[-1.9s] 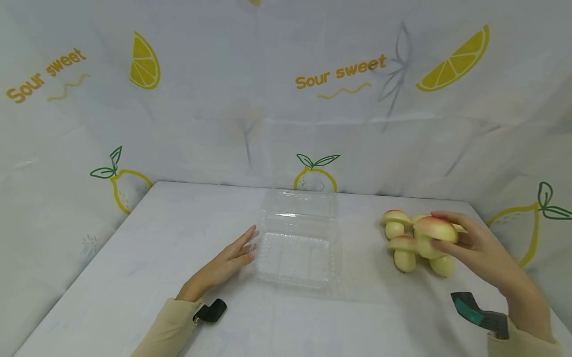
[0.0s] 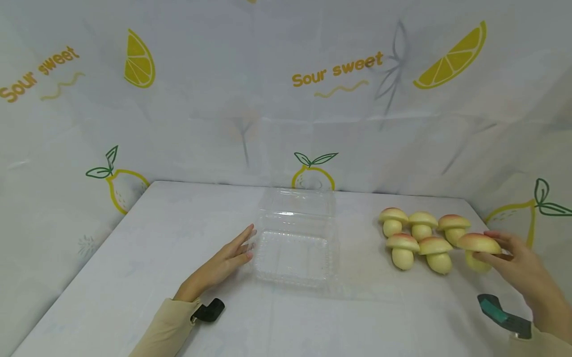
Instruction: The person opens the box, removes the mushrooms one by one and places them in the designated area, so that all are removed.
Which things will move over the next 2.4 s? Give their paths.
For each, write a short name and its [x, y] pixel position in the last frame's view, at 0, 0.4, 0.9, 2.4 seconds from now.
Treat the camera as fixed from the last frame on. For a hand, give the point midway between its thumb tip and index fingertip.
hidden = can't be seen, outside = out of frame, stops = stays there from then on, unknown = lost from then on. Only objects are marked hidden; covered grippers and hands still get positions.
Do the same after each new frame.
pale yellow toy mushroom with pink-topped cap: [478, 249] [475, 253] [471, 258] [469, 257]

